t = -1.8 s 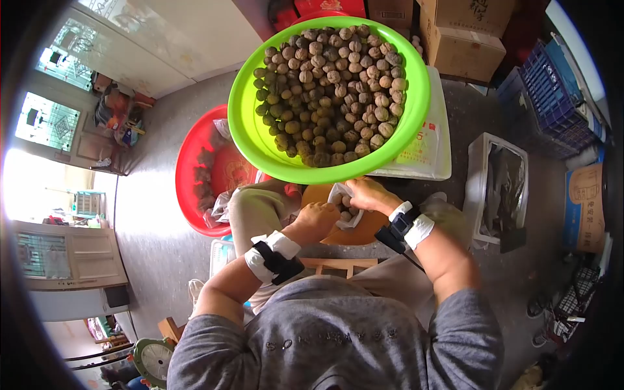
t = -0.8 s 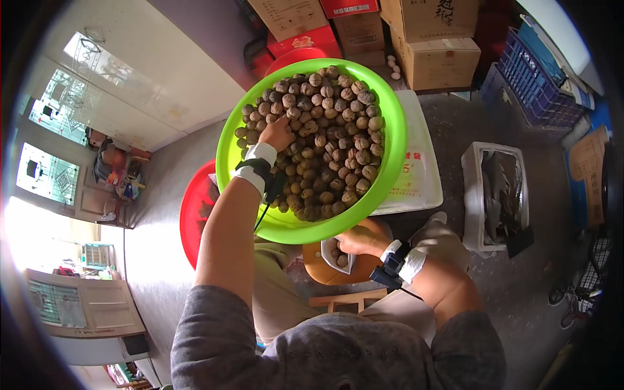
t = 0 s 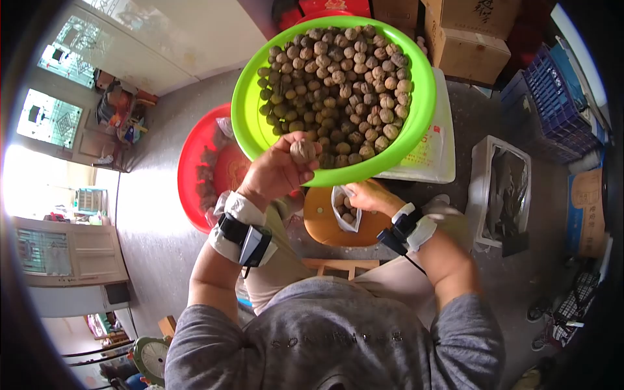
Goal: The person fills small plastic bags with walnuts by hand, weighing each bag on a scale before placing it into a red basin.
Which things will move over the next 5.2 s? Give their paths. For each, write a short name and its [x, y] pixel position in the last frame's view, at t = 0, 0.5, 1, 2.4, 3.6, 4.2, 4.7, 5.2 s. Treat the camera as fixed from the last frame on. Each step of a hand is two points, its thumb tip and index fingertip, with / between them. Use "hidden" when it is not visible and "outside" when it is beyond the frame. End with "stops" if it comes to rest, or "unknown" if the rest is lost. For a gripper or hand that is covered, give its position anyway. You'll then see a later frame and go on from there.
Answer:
walnut: [303, 151] [344, 205] hidden hidden hidden hidden hidden hidden
walnut: hidden hidden hidden hidden hidden hidden [285, 101] [305, 185]
left hand: [286, 155]/[304, 133] [341, 210]/[349, 193] [335, 226]/[335, 216] [321, 113]/[329, 101] [305, 152]/[309, 137] [283, 95]/[287, 77] [271, 99]/[286, 91] [292, 190]/[304, 171]

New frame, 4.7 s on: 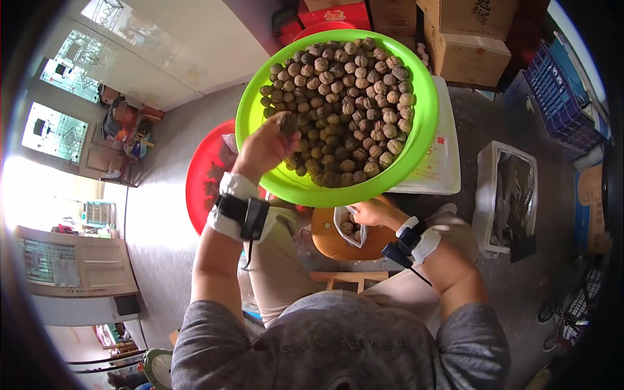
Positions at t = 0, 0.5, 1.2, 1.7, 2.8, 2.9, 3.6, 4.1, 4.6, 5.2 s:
walnut: [288, 124] [310, 208] hidden hidden hidden hidden hidden hidden hidden hidden
walnut: hidden hidden hidden hidden [297, 185] [309, 211] hidden hidden hidden hidden
left hand: [273, 122]/[288, 113] [297, 213]/[309, 193] [334, 237]/[336, 225] [282, 149]/[283, 140] [290, 193]/[292, 183] [304, 220]/[305, 207] [338, 226]/[334, 219] [315, 204]/[315, 195] [297, 146]/[297, 136] [303, 146]/[300, 139]

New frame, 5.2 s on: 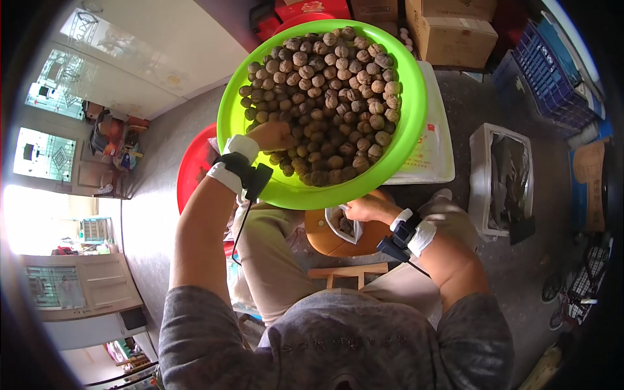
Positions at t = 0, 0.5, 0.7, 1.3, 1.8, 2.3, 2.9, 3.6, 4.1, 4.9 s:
walnut: hidden [301, 214] [330, 234] hidden hidden hidden hidden hidden hidden hidden
walnut: hidden hidden hidden hidden hidden hidden hidden [308, 158] [339, 225] hidden
left hand: [288, 145]/[284, 138] [298, 226]/[307, 199] [325, 244]/[332, 223] [329, 229]/[328, 224] [341, 253]/[342, 250] [330, 222]/[333, 216] [314, 129]/[319, 117] [295, 164]/[307, 142] [339, 236]/[338, 221] [324, 229]/[328, 218]

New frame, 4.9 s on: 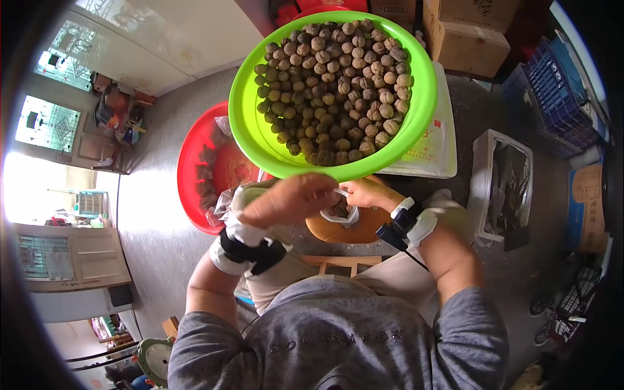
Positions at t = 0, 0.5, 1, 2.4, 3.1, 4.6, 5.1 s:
left hand: [330, 202]/[334, 192] [316, 94]/[320, 82] [319, 87]/[317, 72] [299, 147]/[298, 132] [323, 127]/[331, 114] [328, 213]/[330, 199] [319, 198]/[329, 188]

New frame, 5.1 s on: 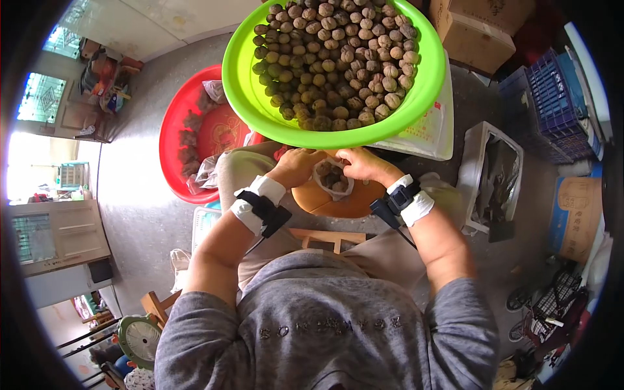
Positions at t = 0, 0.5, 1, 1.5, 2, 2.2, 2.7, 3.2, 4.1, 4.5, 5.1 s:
clear plastic bag of walnuts: [333, 178] [329, 189] [315, 199] [312, 198] [316, 209] [310, 210] [267, 197] [248, 216] [209, 131] [230, 130] [238, 135]
left hand: [312, 166]/[323, 156] [306, 182]/[306, 179] [288, 192]/[290, 188] [285, 189]/[286, 186] [299, 205]/[300, 201] [294, 206]/[295, 201] [232, 177]/[234, 181] [203, 214]/[203, 213] [198, 128]/[200, 129] [222, 130]/[224, 131] [212, 143]/[213, 143]
right hand: [346, 166]/[338, 158] [352, 190]/[350, 184] [328, 194]/[331, 189] [327, 196]/[327, 195] [320, 202]/[321, 200] [318, 202]/[321, 200] [281, 237]/[277, 192] [260, 235]/[253, 199] [218, 177]/[216, 168] stops

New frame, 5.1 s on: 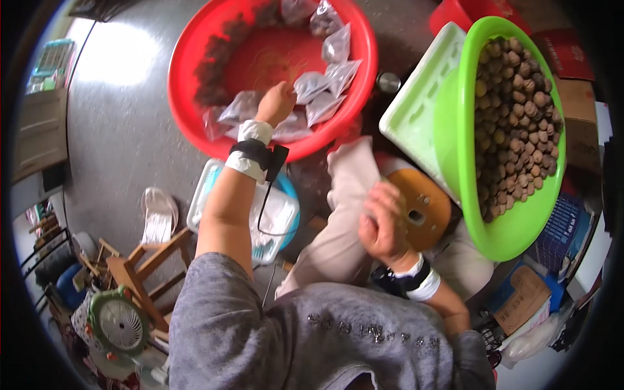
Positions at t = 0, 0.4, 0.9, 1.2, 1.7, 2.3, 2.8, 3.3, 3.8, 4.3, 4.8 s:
empty clear zip bag: hidden hidden [258, 215] [253, 211] [309, 258] [466, 314] [462, 324] [470, 323] [465, 314] [467, 299] [450, 274]
left hand: [291, 96]/[289, 94] [242, 192]/[240, 187] [286, 227]/[281, 220] [274, 221]/[273, 221] [285, 272]/[298, 254] [438, 309]/[451, 291] [450, 310]/[447, 307] [458, 309]/[458, 297] [453, 322]/[455, 311] [456, 302]/[455, 293] [436, 282]/[453, 258]
right hand: [365, 216]/[369, 203] [366, 223]/[371, 213] [372, 221]/[377, 212] [368, 220]/[374, 212] [382, 234]/[393, 220] [500, 316]/[499, 302] [492, 321]/[491, 316] [489, 322]/[487, 318] [472, 312]/[467, 304] [462, 300]/[462, 297] [456, 271]/[457, 265]

